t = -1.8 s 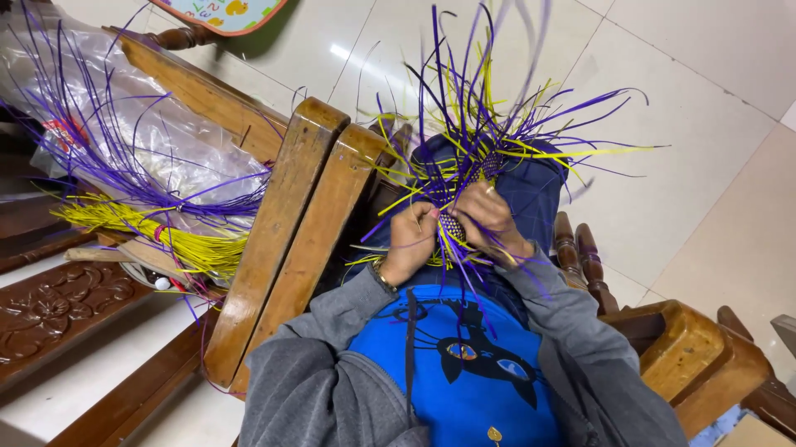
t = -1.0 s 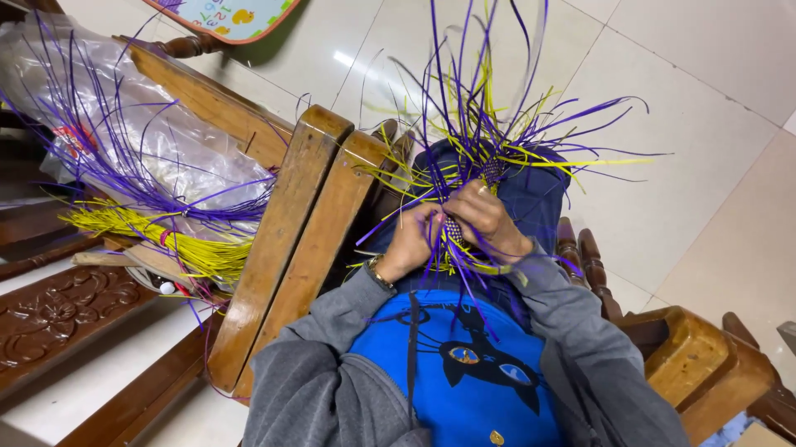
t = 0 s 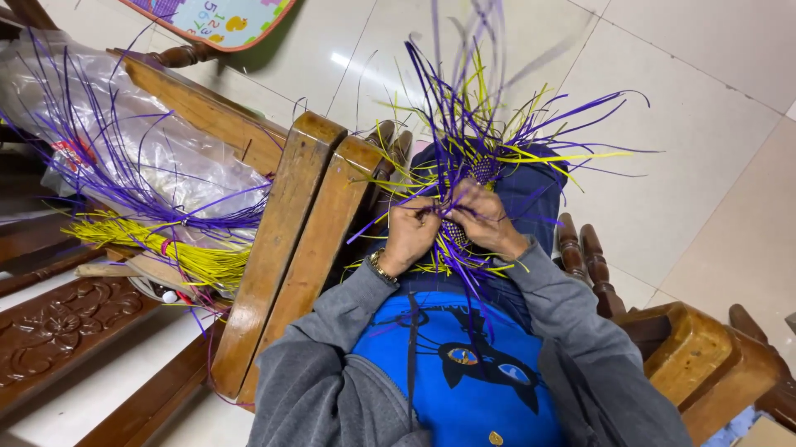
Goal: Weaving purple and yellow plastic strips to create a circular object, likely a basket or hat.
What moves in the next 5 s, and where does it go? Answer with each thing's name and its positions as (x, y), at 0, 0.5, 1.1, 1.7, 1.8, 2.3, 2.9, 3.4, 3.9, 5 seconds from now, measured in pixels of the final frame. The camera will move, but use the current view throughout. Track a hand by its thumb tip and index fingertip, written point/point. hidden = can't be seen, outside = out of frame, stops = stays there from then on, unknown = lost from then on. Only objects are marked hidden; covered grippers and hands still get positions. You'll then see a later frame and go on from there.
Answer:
left hand: (437, 210)/(445, 207) (441, 209)/(448, 207) (450, 209)/(453, 207) (451, 200)/(451, 201) (453, 203)/(457, 201) (443, 212)/(452, 198) (458, 202)/(454, 196) (451, 195)/(452, 188) (441, 209)/(439, 214) (438, 214)/(439, 213)
right hand: (444, 209)/(448, 212) (450, 198)/(448, 200) (457, 210)/(448, 209) (454, 215)/(454, 220) (460, 202)/(459, 208) (461, 202)/(462, 205) (459, 209)/(455, 200) (416, 226)/(423, 231) (459, 208)/(458, 197) (441, 203)/(434, 204)

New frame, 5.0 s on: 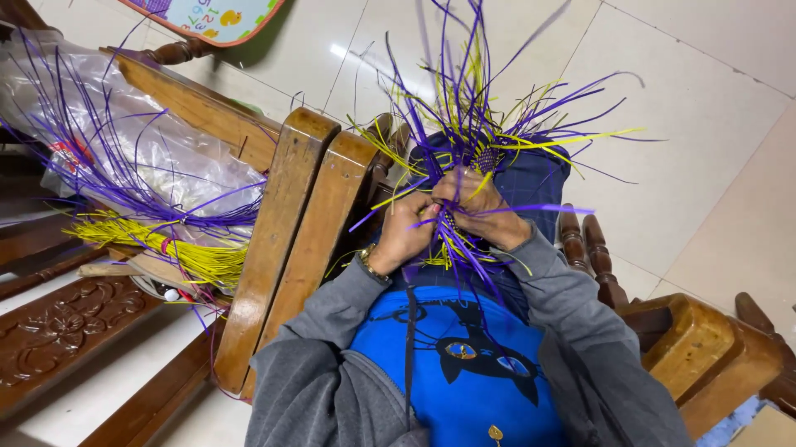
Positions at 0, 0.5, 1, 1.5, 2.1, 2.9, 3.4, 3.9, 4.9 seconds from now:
purple and yellow woven piece: (458, 191) (462, 192) (460, 192) (466, 194) (463, 191) (469, 190) (469, 188) (469, 188) (473, 183)
left hand: (435, 208)/(437, 206) (437, 211)/(444, 211) (433, 207)/(441, 208) (440, 199)/(446, 195) (439, 200)/(446, 203) (443, 197)/(452, 192) (452, 195)/(459, 195) (455, 193)/(464, 194) (448, 186)/(449, 198)
right hand: (437, 197)/(430, 198) (443, 201)/(440, 195) (442, 198)/(437, 197) (451, 196)/(440, 189) (459, 202)/(451, 198) (450, 193)/(452, 185) (455, 188)/(455, 187) (466, 183)/(462, 184) (453, 225)/(451, 240)

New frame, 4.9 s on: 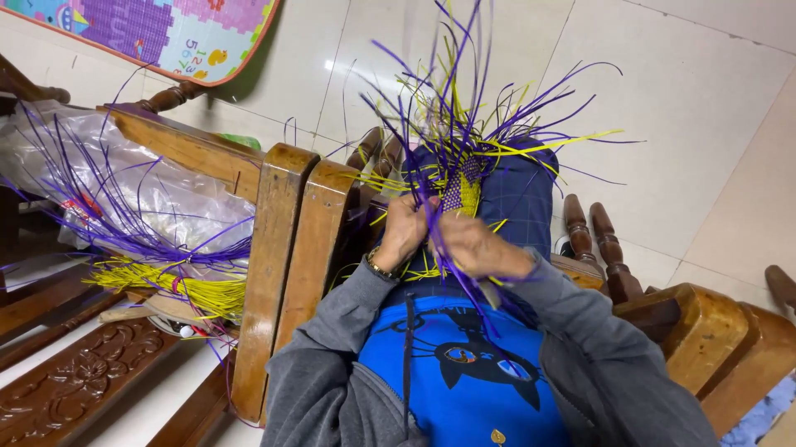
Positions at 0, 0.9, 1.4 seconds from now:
left hand: (433, 198)/(436, 211) (434, 207)/(443, 190) (433, 229)/(430, 212)
right hand: (436, 241)/(437, 255) (441, 208)/(440, 203) (376, 269)/(375, 271)

